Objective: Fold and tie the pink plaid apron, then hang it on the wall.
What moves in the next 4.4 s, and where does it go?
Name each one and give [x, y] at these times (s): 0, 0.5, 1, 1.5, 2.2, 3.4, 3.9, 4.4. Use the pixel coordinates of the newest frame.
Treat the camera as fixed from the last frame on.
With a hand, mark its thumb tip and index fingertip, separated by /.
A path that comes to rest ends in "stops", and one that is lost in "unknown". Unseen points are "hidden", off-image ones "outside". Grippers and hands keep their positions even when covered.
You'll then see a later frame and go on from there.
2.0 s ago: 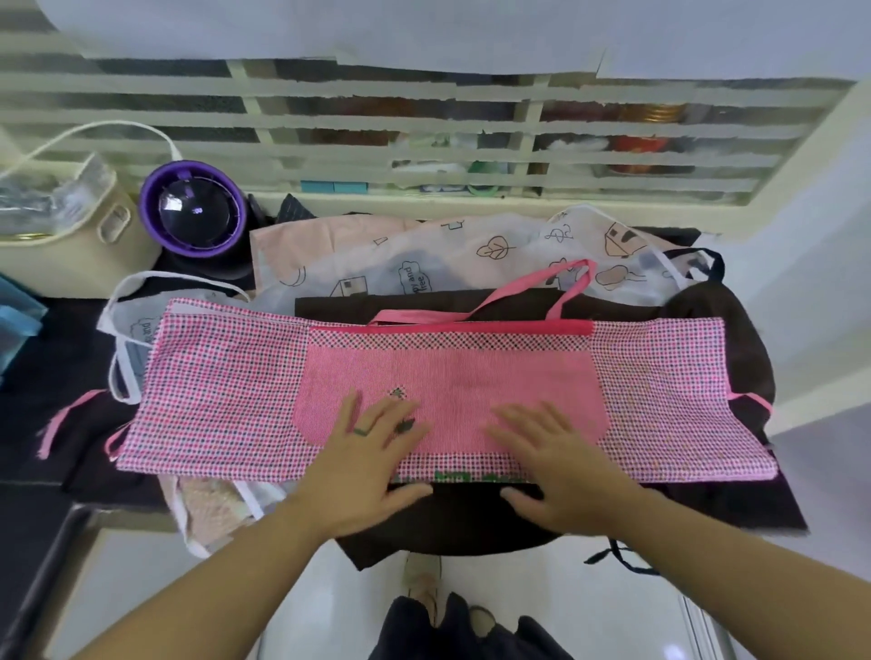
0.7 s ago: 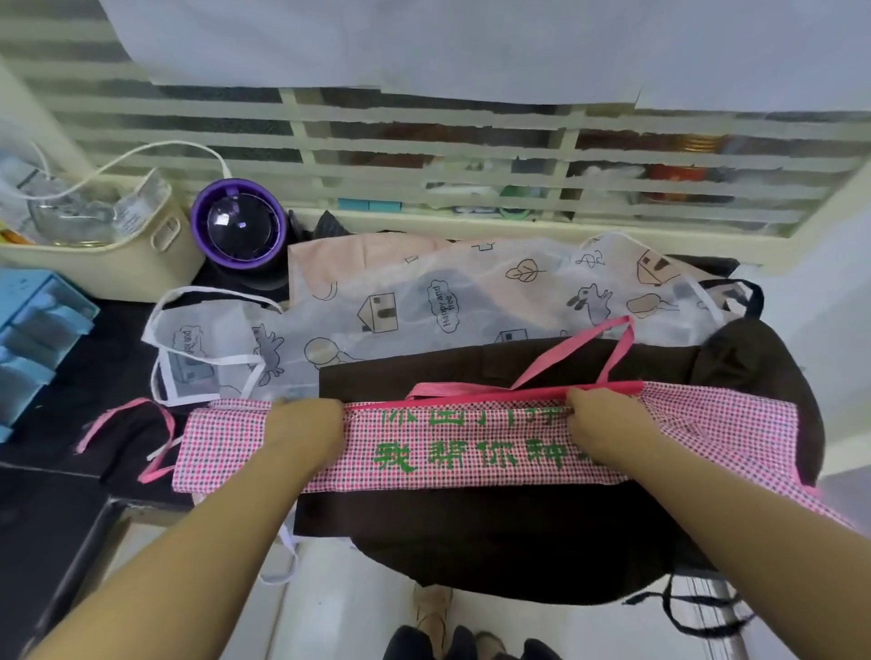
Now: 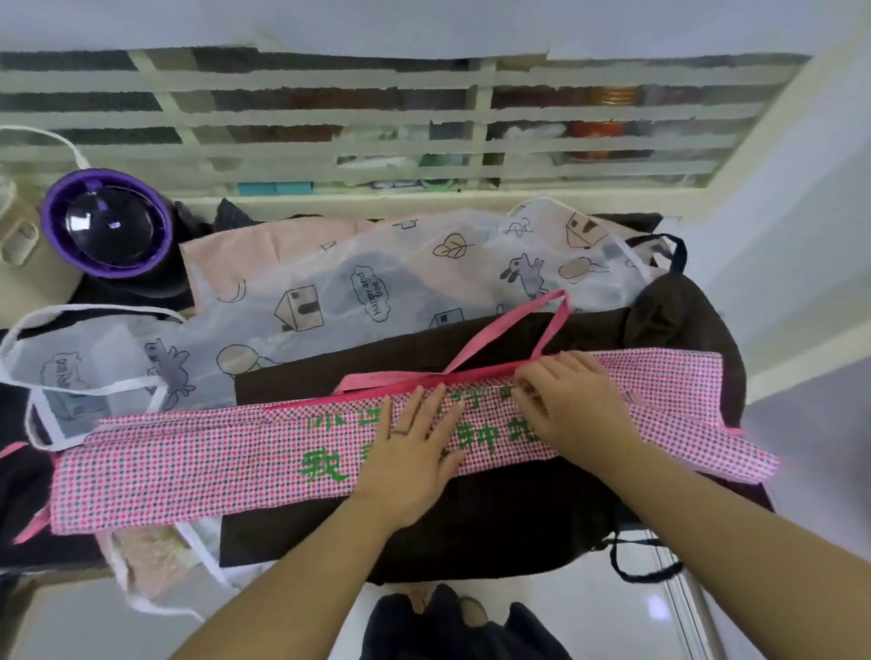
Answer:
pink plaid apron: [415, 438] [415, 445] [422, 434] [426, 417] [426, 415] [434, 420] stops
left hand: [464, 444]/[460, 395] [462, 454]/[462, 402] [474, 410]/[465, 396] [463, 379]/[452, 378] [461, 375]/[441, 378] [394, 449]/[402, 421] [391, 476]/[405, 433] [337, 429]/[338, 415]
right hand: [513, 388]/[518, 381] [723, 448]/[722, 458] [704, 425]/[703, 423] [714, 377]/[713, 376] [703, 368]/[716, 369] [473, 427]/[480, 371] [449, 451]/[449, 408] [452, 455]/[440, 391]

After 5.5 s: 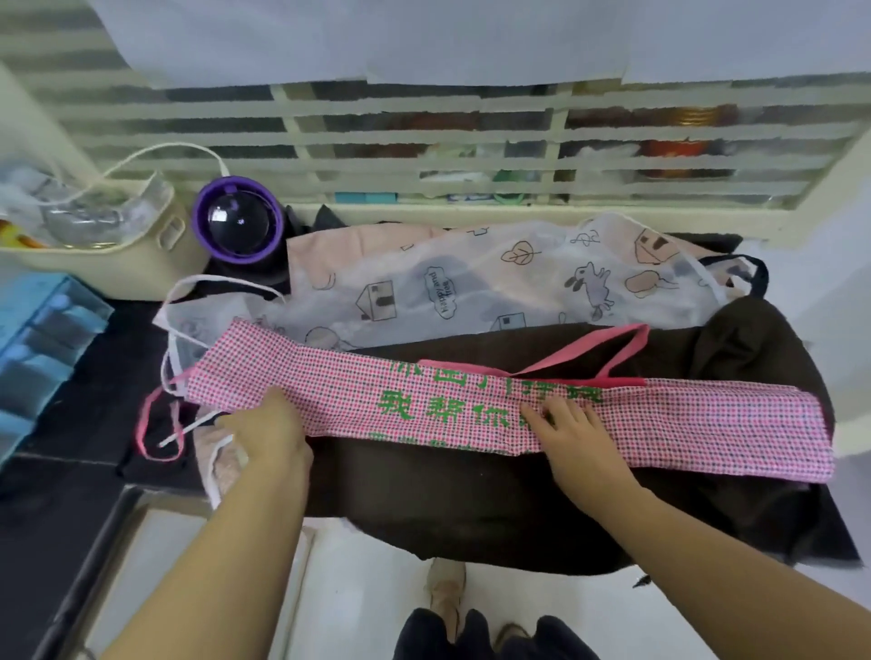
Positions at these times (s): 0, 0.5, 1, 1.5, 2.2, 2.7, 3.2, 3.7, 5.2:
pink plaid apron: [493, 412] [486, 404] [485, 429] [479, 427] [486, 431] [480, 431] [481, 431] [480, 431] [468, 420]
left hand: [271, 389]/[257, 409] [398, 411]/[408, 399] [376, 411]/[340, 418] [393, 391]/[388, 391] [478, 411]/[462, 419] [570, 427]/[557, 433] [557, 417]/[555, 424] [535, 437]/[555, 417] [405, 416]/[433, 384]
right hand: [555, 468]/[529, 414] [573, 420]/[558, 413] [587, 459]/[587, 443] [561, 416]/[574, 424] [635, 422]/[669, 447] [650, 463]/[689, 466] [707, 418]/[716, 439] [703, 411]/[726, 410] [512, 461]/[493, 423]

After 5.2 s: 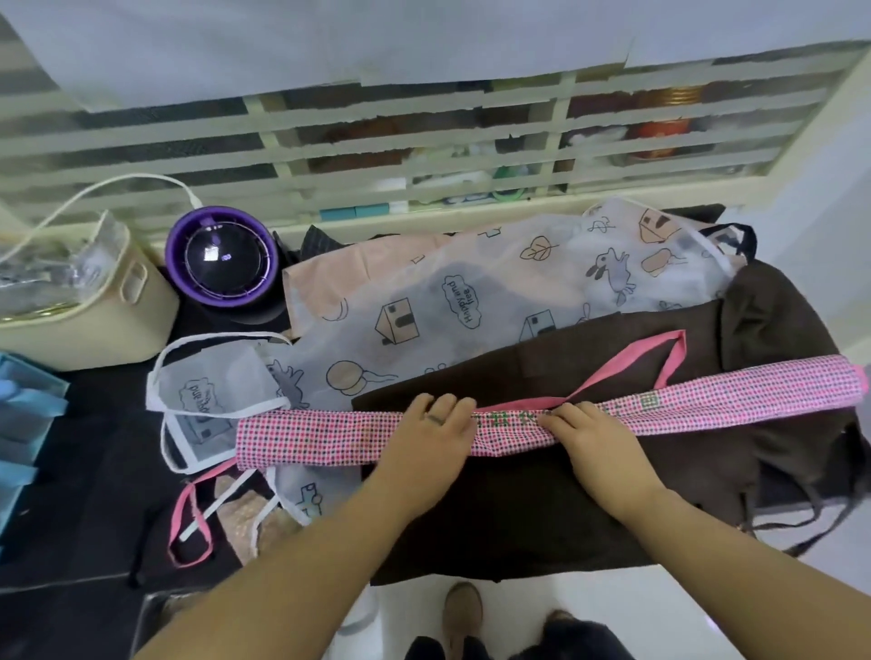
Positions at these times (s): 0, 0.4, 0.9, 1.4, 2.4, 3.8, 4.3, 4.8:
pink plaid apron: [524, 430] [558, 418] [651, 115] outside outside outside hidden hidden
left hand: [462, 439]/[482, 400] [531, 418]/[545, 404] [658, 33]/outside unknown
right hand: [573, 462]/[547, 427] [608, 402]/[585, 393] [776, 9]/[753, 50] unknown

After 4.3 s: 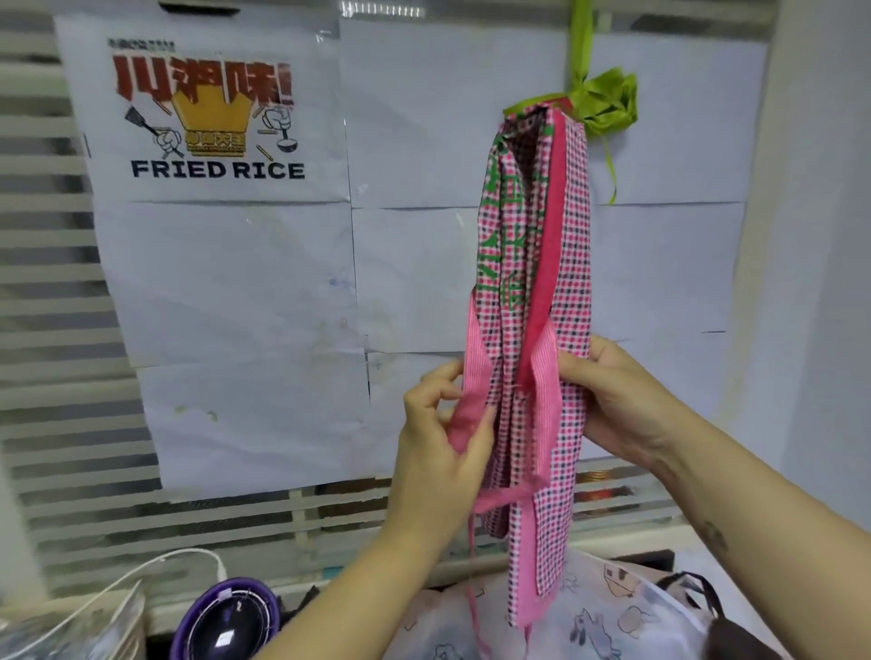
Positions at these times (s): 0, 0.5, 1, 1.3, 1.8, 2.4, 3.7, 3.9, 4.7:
pink plaid apron: [533, 361] [550, 321] [549, 349] [556, 371] [562, 421] [572, 561] [479, 489] [474, 489] [492, 556]
left hand: [500, 399]/[471, 396] [515, 370]/[526, 367] [544, 358]/[567, 347] [565, 371]/[552, 359] [515, 421]/[525, 372] [505, 500]/[525, 516] [465, 509]/[486, 514] [450, 513]/[477, 527] [492, 484]/[509, 515]
right hand: [533, 354]/[511, 353] [553, 315]/[519, 312] [545, 308]/[513, 310] [544, 312]/[522, 311] [537, 345]/[530, 332] [519, 474]/[515, 467] [528, 510]/[515, 502] [515, 495]/[514, 490] [509, 489]/[493, 477]

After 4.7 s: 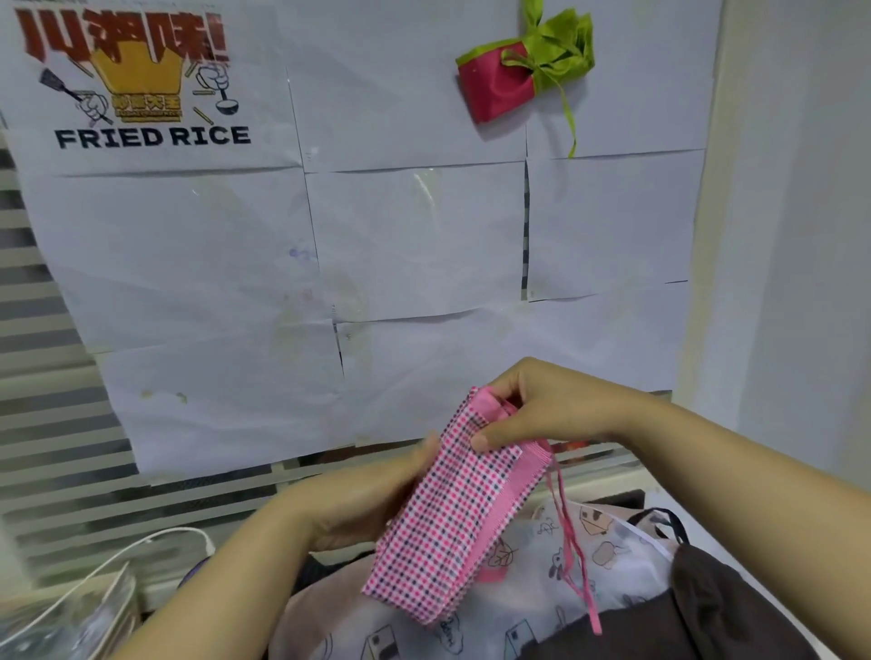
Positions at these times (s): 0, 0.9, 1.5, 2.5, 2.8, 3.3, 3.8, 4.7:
pink plaid apron: [460, 506] [450, 498] [446, 484] [429, 494] [435, 507] [429, 530] [436, 536] [465, 535]
left hand: [453, 438]/[478, 468] [470, 478]/[456, 444] [452, 461]/[456, 445] [432, 461]/[463, 450] [454, 455]/[469, 437] [452, 481]/[469, 472] [458, 487]/[474, 472] [494, 485]/[468, 442]
right hand: [474, 443]/[459, 433] [473, 394]/[479, 412] [477, 396]/[479, 415] [435, 401]/[471, 396] [452, 361]/[472, 387] [463, 440]/[495, 453] [473, 456]/[492, 473] [441, 355]/[442, 381]

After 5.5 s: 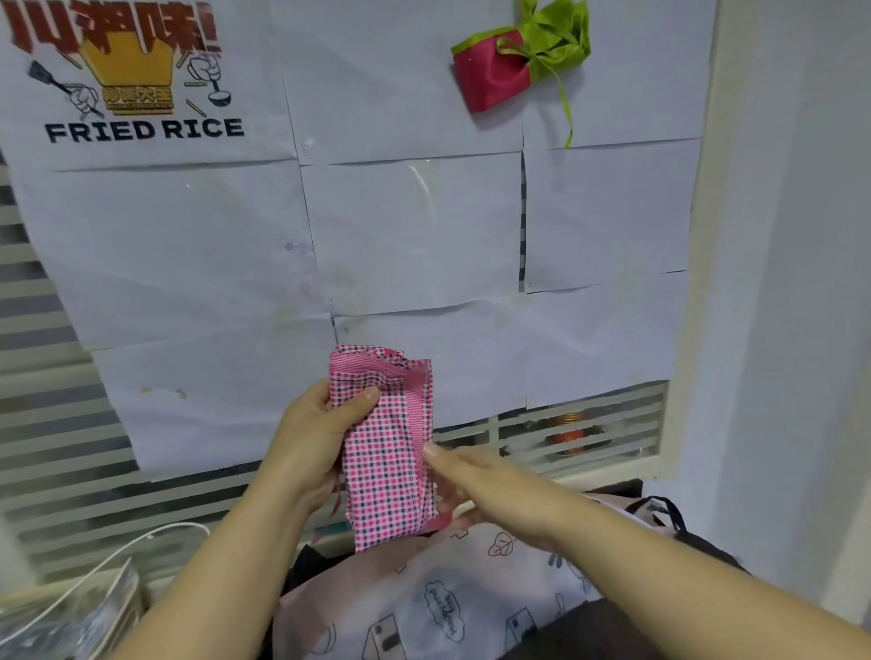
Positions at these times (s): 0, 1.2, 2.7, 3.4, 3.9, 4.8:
pink plaid apron: [385, 446] [377, 457] [382, 499] [475, 523] [498, 644] outside
left hand: [376, 393]/[380, 383] [365, 414]/[380, 398] [399, 432]/[415, 437] [405, 523]/[419, 550] outside outside
right hand: [420, 443]/[408, 488] [431, 402]/[394, 428] [372, 415]/[370, 434] [458, 482]/[451, 484] [478, 609]/[466, 618] outside

